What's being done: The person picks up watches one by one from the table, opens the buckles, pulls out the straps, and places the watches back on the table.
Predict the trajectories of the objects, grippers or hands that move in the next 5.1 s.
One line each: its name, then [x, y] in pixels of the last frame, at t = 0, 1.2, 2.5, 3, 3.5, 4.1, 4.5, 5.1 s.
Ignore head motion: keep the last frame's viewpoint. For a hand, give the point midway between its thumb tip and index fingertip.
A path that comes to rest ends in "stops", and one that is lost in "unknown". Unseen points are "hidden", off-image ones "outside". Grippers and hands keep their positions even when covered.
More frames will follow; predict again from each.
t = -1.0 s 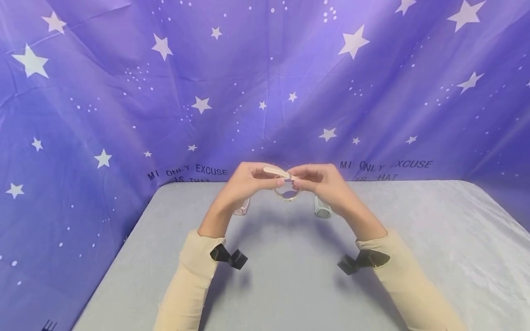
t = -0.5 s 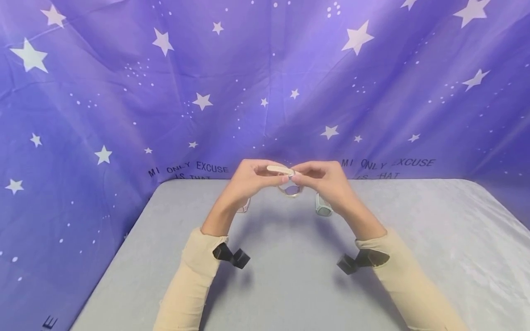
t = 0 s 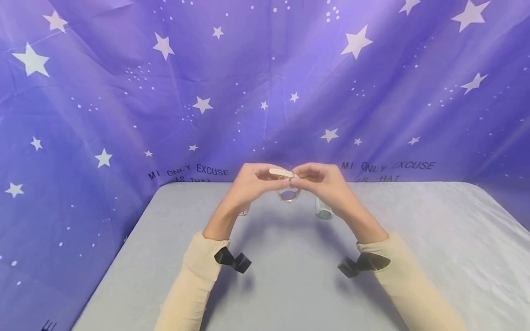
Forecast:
cream wristwatch: [288, 188] [288, 186] [286, 182] [283, 181] [282, 182] [279, 186] [277, 186] [272, 180]
left hand: [293, 180] [287, 180] [281, 173] [274, 169] [275, 171] [274, 173] [270, 169] [265, 164]
right hand: [295, 179] [295, 178] [301, 174] [300, 174] [300, 172] [295, 171] [295, 170] [292, 156]

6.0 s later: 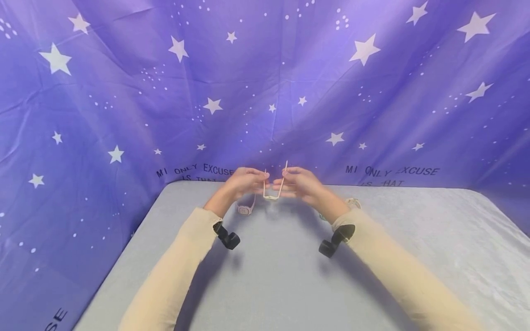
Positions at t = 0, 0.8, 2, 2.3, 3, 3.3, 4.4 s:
cream wristwatch: [272, 191] [271, 199] [270, 203] [271, 203] [270, 203] [270, 202] [269, 198]
left hand: [271, 177] [268, 186] [265, 190] [263, 190] [262, 191] [261, 192] [282, 175]
right hand: [286, 173] [284, 184] [281, 191] [280, 191] [283, 191] [283, 191] [297, 171]

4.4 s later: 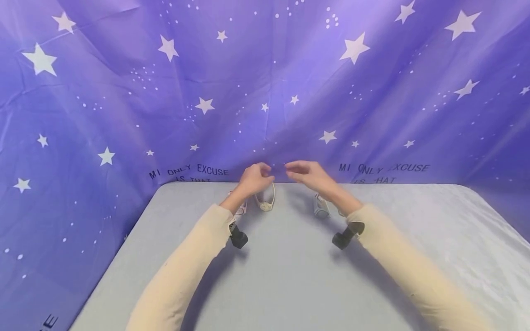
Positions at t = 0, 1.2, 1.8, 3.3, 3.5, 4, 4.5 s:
mint green wristwatch: [320, 208] [320, 208] [320, 208] [319, 208] [318, 208] [316, 202] [304, 182]
left hand: [276, 174] [318, 203] [320, 207] [315, 207] [315, 208] [313, 200] [301, 183]
right hand: [291, 170] [333, 204] [329, 208] [325, 207] [325, 208] [322, 200] [311, 183]

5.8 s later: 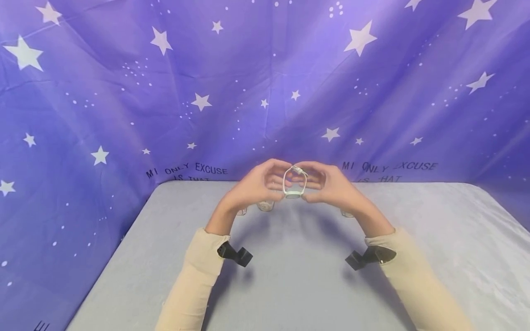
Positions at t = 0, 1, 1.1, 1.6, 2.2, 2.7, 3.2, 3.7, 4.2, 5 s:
mint green wristwatch: [294, 182] [296, 179] [296, 179] [296, 178] [296, 181] [298, 188] [301, 192] [302, 196] stops
left hand: [291, 183] [295, 174] [294, 175] [292, 173] [294, 173] [298, 175] [299, 180] [297, 186] stops
right hand: [303, 184] [303, 172] [304, 172] [305, 171] [303, 172] [301, 178] [300, 181] [297, 188] stops

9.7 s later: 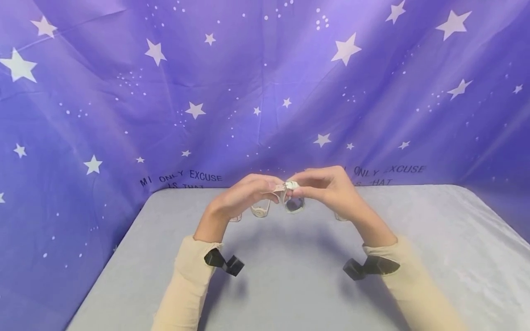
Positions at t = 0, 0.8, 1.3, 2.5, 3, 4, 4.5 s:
mint green wristwatch: [291, 197] [291, 194] [287, 193] [283, 195] stops
right hand: [293, 189] [297, 185] [296, 185] [299, 184] [297, 194] [292, 193] [294, 201]

